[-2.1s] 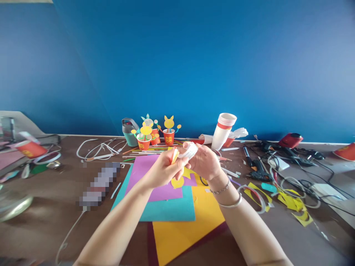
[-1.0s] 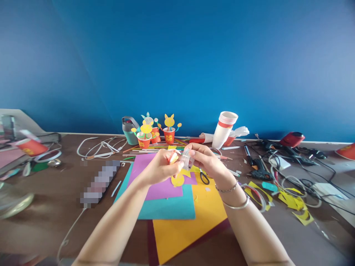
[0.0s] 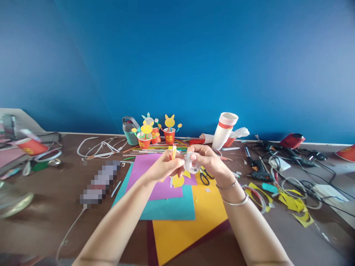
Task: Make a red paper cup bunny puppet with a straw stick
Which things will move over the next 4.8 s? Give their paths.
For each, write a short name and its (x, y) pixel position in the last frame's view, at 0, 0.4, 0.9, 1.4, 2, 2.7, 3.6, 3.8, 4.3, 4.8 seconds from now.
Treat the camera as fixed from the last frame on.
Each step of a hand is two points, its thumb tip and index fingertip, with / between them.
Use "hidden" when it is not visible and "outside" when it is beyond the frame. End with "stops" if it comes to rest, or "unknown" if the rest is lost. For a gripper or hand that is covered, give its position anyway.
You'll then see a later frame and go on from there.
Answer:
clear tape roll: (192, 163) (191, 162) (193, 163) (193, 163) (195, 170) (195, 165) (197, 163) (198, 163) (195, 162) (196, 160)
left hand: (185, 163)/(180, 172) (184, 164)/(182, 172) (186, 162)/(182, 173) (184, 165)/(184, 173) (190, 166)/(182, 180) (188, 162)/(178, 171) (191, 163)/(187, 168) (190, 161)/(186, 164) (190, 159)/(188, 163) (189, 162)/(190, 163)
right hand: (190, 155)/(191, 161) (190, 156)/(191, 160) (191, 158)/(191, 162) (190, 159)/(192, 162) (194, 169)/(194, 166) (192, 166)/(194, 162) (188, 173)/(194, 165) (188, 172)/(195, 165) (188, 169)/(190, 162) (196, 169)/(195, 162)

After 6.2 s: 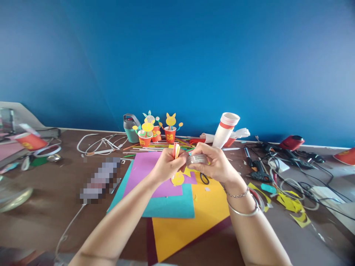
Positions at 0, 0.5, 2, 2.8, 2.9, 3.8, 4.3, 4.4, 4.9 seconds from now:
clear tape roll: (197, 159) (197, 160) (195, 164) (180, 149) (181, 150) (177, 156) hidden hidden hidden
bundle of plastic straws: (176, 154) (176, 154) (176, 155) (164, 145) (165, 144) (173, 152) (180, 149) (180, 150) (175, 153)
left hand: (186, 158)/(178, 168) (185, 160)/(180, 168) (191, 157)/(186, 160) (180, 139)/(177, 149) (182, 139)/(179, 152) (181, 140)/(181, 145) (186, 148)/(186, 151) (187, 149)/(187, 151) (187, 146)/(184, 153)
right hand: (187, 166)/(192, 161) (187, 166)/(192, 162) (193, 165)/(193, 162) (187, 146)/(185, 143) (186, 149)/(184, 142) (196, 146)/(193, 148) (194, 147)/(192, 150) (193, 147)/(192, 149) (189, 150)/(187, 151)

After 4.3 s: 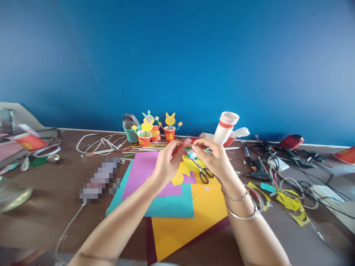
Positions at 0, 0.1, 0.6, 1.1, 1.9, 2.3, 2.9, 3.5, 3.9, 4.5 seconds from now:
clear tape roll: hidden hidden hidden (188, 156) (185, 151) (190, 146) (190, 147) (190, 148) (188, 147) (190, 149)
bundle of plastic straws: (179, 149) (179, 149) (174, 153) (172, 154) (175, 157) (176, 158) (179, 160) (179, 160) (174, 157) (177, 168)
left hand: (185, 147)/(186, 150) (186, 148)/(186, 151) (186, 145)/(183, 153) (188, 144)/(184, 155) (191, 159)/(182, 168) (189, 158)/(185, 163) (187, 158)/(188, 159) (188, 161)/(191, 162) (186, 161)/(184, 162) (188, 172)/(187, 172)
right hand: (193, 146)/(191, 149) (193, 146)/(191, 148) (188, 149)/(186, 150) (189, 156)/(186, 146) (194, 148)/(182, 145) (193, 148)/(187, 136) unknown

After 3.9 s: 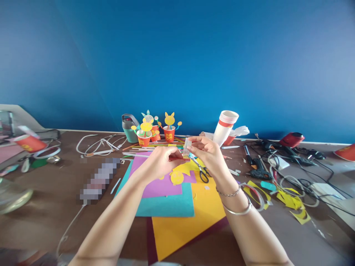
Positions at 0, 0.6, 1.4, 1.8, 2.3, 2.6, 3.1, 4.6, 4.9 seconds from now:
clear tape roll: (187, 146) (189, 148) (188, 144) (186, 145) (182, 150) (182, 152) (190, 149) (189, 150) (188, 152)
bundle of plastic straws: (174, 157) (176, 167) (175, 161) (174, 159) (164, 150) (164, 147) (169, 143) (169, 148) (168, 148)
left hand: (186, 160)/(183, 161) (188, 171)/(187, 172) (187, 164)/(187, 166) (184, 161)/(184, 164) (178, 146)/(180, 148) (179, 141)/(179, 146) (179, 141)/(179, 143) (182, 141)/(184, 144) (182, 141)/(182, 146)
right hand: (187, 147)/(187, 141) (189, 142)/(189, 139) (189, 144)/(189, 138) (189, 148)/(188, 140) (183, 158)/(183, 139) (181, 159)/(181, 143) (186, 151)/(192, 152) (183, 150)/(183, 146) (180, 152)/(182, 148)

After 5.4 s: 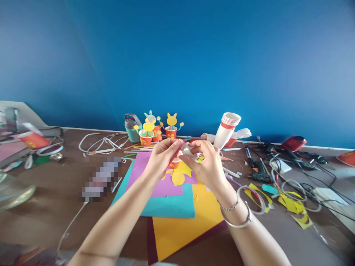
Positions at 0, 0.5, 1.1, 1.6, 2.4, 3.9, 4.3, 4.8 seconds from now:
clear tape roll: (186, 151) (191, 152) (192, 153) (192, 152) (189, 153) (194, 171) (196, 174) (203, 173)
bundle of plastic straws: (174, 149) (175, 158) (173, 151) (175, 151) (169, 148) hidden hidden hidden
left hand: (181, 141)/(182, 147) (185, 143)/(182, 146) (185, 143)/(187, 147) (180, 138)/(182, 148) (180, 140)/(180, 147) (195, 163)/(195, 165) (200, 165)/(199, 167) (205, 163)/(204, 165)
right hand: (181, 152)/(189, 149) (189, 152)/(185, 150) (186, 152)/(187, 150) (188, 152)/(190, 154) (183, 153)/(183, 148) (216, 182)/(211, 172) (213, 178)/(206, 171) (222, 174)/(212, 168)

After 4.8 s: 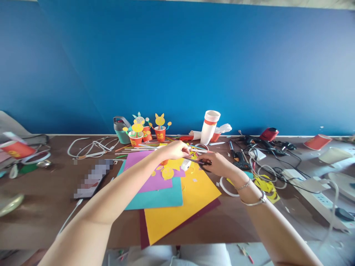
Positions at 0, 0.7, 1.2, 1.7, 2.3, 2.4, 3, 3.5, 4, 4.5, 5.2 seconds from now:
clear tape roll: (186, 165) (191, 164) (189, 163) (193, 164) (198, 166) (198, 166) (198, 166) (198, 166) hidden hidden hidden
bundle of plastic straws: hidden hidden hidden hidden (185, 157) (184, 159) (176, 164) (157, 143) (163, 149) (170, 154) (180, 155)
black-handled scissors: (200, 161) (206, 160) (209, 159) (210, 159) (205, 132) (193, 134) (178, 136) (186, 158) (181, 165) (178, 169) (178, 169)
left hand: (189, 157)/(189, 158) (193, 153)/(194, 155) (194, 153)/(194, 154) (195, 152)/(195, 153) (191, 134)/(186, 134) (188, 140)/(183, 140) (178, 149)/(174, 147) (152, 129)/(148, 130) (162, 133)/(158, 135) (171, 136)/(166, 142) (183, 148)/(180, 146)
right hand: (204, 165)/(196, 161) (210, 165)/(202, 160) (212, 163)/(204, 160) (210, 164)/(207, 161) (196, 138)/(196, 134) (185, 139)/(187, 135) (176, 143)/(175, 141) (189, 168)/(187, 161) (184, 168)/(187, 167) (186, 162)/(184, 166) (183, 132)/(179, 139)

